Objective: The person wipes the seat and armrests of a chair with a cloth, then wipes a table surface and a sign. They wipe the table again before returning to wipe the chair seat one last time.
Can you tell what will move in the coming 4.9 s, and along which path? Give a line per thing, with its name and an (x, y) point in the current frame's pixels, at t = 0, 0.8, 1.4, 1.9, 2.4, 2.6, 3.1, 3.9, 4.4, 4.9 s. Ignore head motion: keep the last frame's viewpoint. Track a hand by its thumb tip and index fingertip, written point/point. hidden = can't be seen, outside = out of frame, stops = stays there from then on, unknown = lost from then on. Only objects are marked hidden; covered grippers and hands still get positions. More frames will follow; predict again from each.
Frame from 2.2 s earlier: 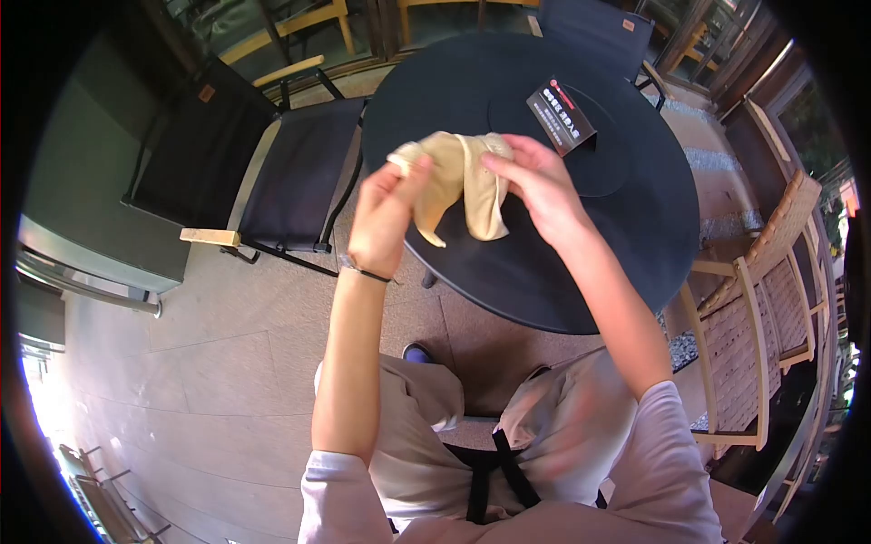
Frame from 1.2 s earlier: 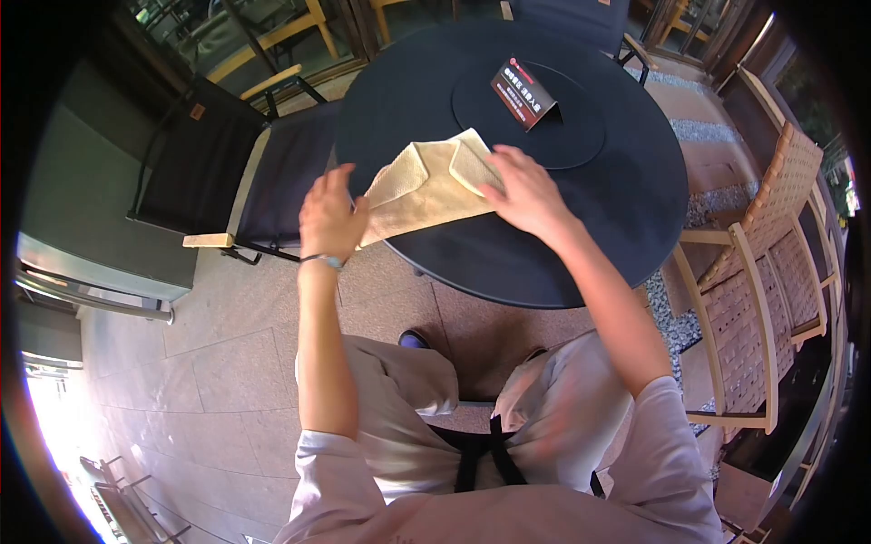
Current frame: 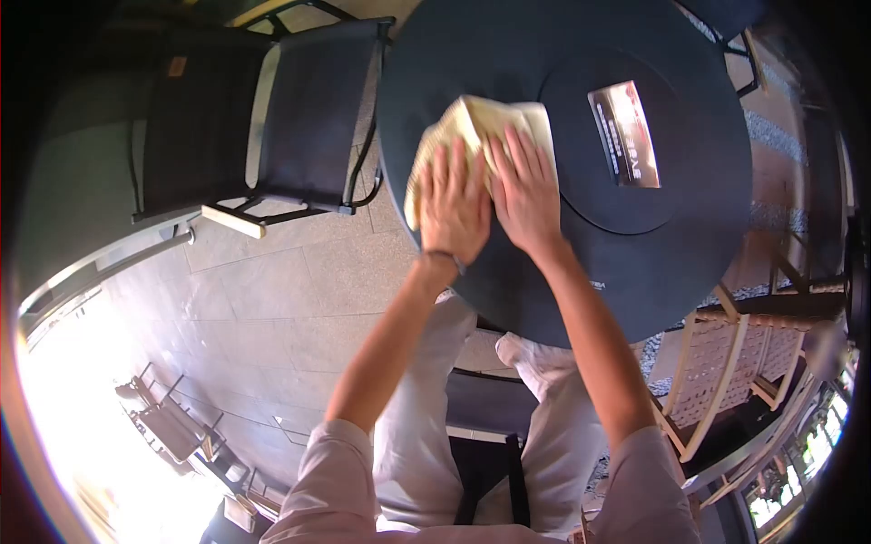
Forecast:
pale yellow cloth: (479, 152) (492, 253) (471, 139) outside (525, 22) (539, 82) (559, 182) (677, 211) (643, 85) (580, 153)
black tent sign with white text: (625, 135) (625, 135) (625, 135) (625, 135) (625, 135) (641, 124) (654, 175) (629, 330) (619, 338) (618, 333)
left hand: (484, 194)/(482, 153) (483, 300)/(489, 265) (461, 177)/(466, 147) outside (516, 65)/(521, 23) (538, 140)/(550, 92) (552, 229)/(569, 189) (660, 238)/(681, 214) (649, 111)/(643, 78) (557, 180)/(576, 144)
right hand: (497, 178)/(497, 141) (505, 287)/(508, 245) (480, 172)/(495, 128) outside (631, 95)/(672, 144) (631, 97)/(660, 146) (660, 162)/(671, 194) (653, 323)/(649, 330) (641, 331)/(637, 336) (634, 329)/(633, 330)

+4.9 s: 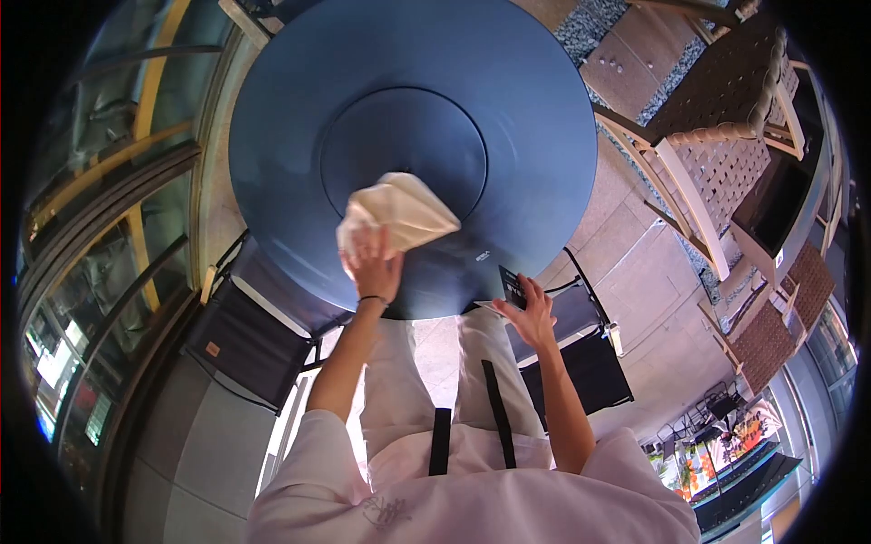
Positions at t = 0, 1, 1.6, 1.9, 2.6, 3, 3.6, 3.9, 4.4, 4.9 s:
pale yellow cloth: (393, 219) (374, 212) (485, 190) (405, 229) (399, 228) (396, 227) (385, 220) (378, 143) (401, 231) (450, 129)
black tent sign with white text: (513, 288) (511, 294) (516, 302) (507, 283) (501, 250) (506, 250) (503, 250) (505, 256) (512, 271) (517, 273)
left hand: (399, 249)/(384, 222) (376, 239)/(355, 216) (481, 237)/(479, 205) (404, 270)/(392, 244) unknown
right hand: (493, 306)/(523, 277) (491, 314)/(525, 281) (498, 322)/(526, 291) (489, 306)/(522, 272) (474, 275)/(509, 233) (523, 248)/(554, 275) (524, 255)/(525, 261) (532, 262)/(525, 271) (541, 281)/(533, 285) (543, 284)/(534, 288)

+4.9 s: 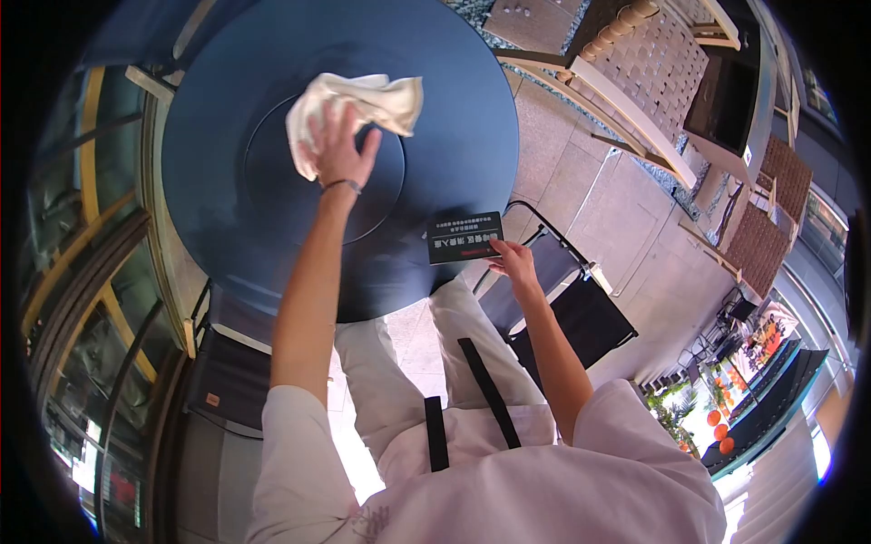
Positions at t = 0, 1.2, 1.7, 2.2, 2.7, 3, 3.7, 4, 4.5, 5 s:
pale yellow cloth: (350, 116) (298, 116) (360, 222) (271, 159) (334, 123) (385, 166) (293, 208) (311, 120) (325, 250) (345, 129)
left hand: (375, 135)/(348, 106) (328, 120)/(282, 117) (370, 263)/(348, 239) (290, 150)/(246, 165) (359, 136)/(337, 111) (396, 188)/(395, 157) (308, 213)/(283, 203) (321, 132)/(308, 112) (333, 264)/(322, 243) (355, 156)/(353, 128)

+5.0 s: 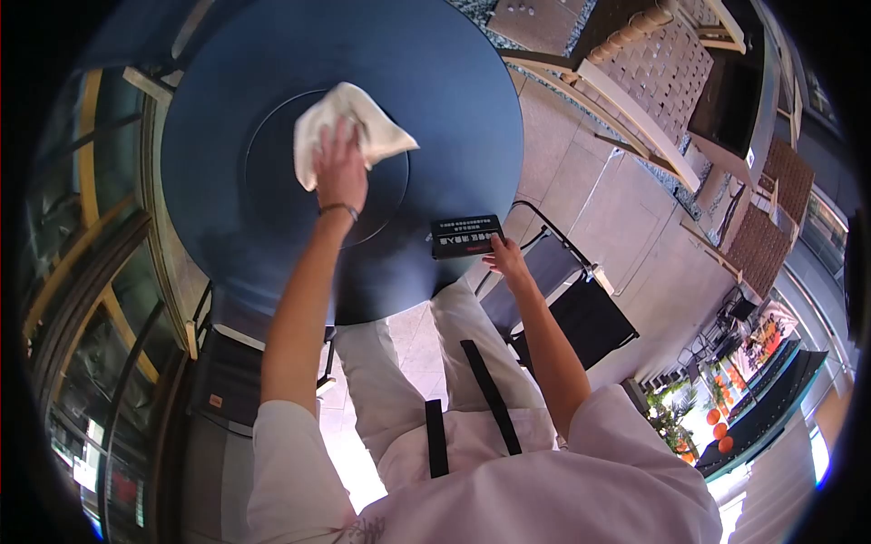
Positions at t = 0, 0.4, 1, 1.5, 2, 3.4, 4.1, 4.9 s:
pale yellow cloth: (348, 132) (324, 255) (370, 155) (359, 269) (401, 354) (322, 382) (254, 375) (278, 332)
black tent sign with white text: (467, 237) (466, 236) (468, 238) (449, 236) (411, 216) (345, 416) hidden hidden
left hand: (359, 160)/(357, 130) (328, 277)/(323, 253) (383, 178)/(379, 147) (371, 289)/(361, 268) (396, 356)/(399, 351) (339, 399)/(347, 384) (270, 392)/(275, 395) (293, 332)/(287, 337)
right hand: (491, 233)/(488, 242) (491, 232)/(487, 243) (492, 233)/(491, 246) (473, 221)/(482, 229) (426, 178)/(434, 157) (305, 384)/(314, 374) (240, 356)/(234, 352) (284, 334)/(267, 334)

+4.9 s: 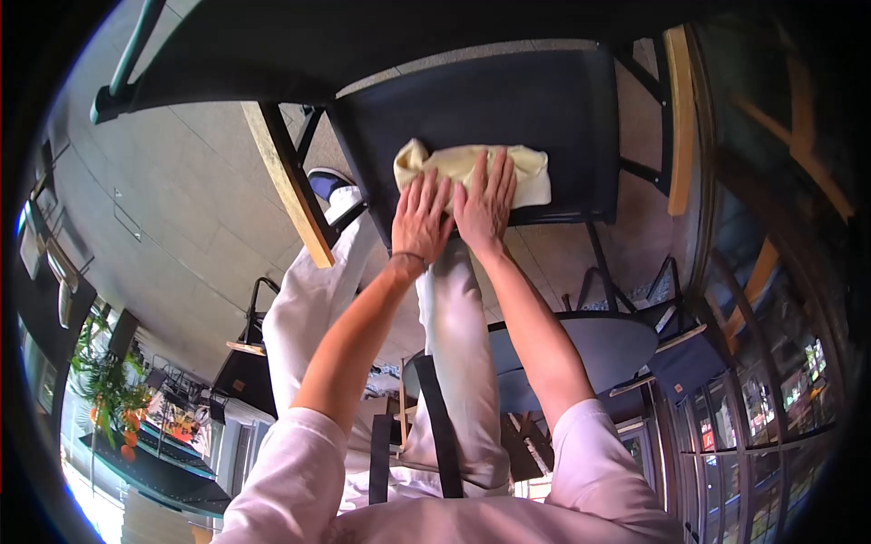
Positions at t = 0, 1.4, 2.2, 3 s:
pale yellow cloth: (471, 173) (409, 103) (345, 329) (177, 432)
left hand: (452, 213)/(447, 175) (402, 169)/(406, 124) (322, 362)/(321, 347) (207, 451)/(212, 439)
right hand: (459, 181)/(486, 148) (446, 130)/(434, 109) (362, 314)/(377, 294) (166, 439)/(154, 419)

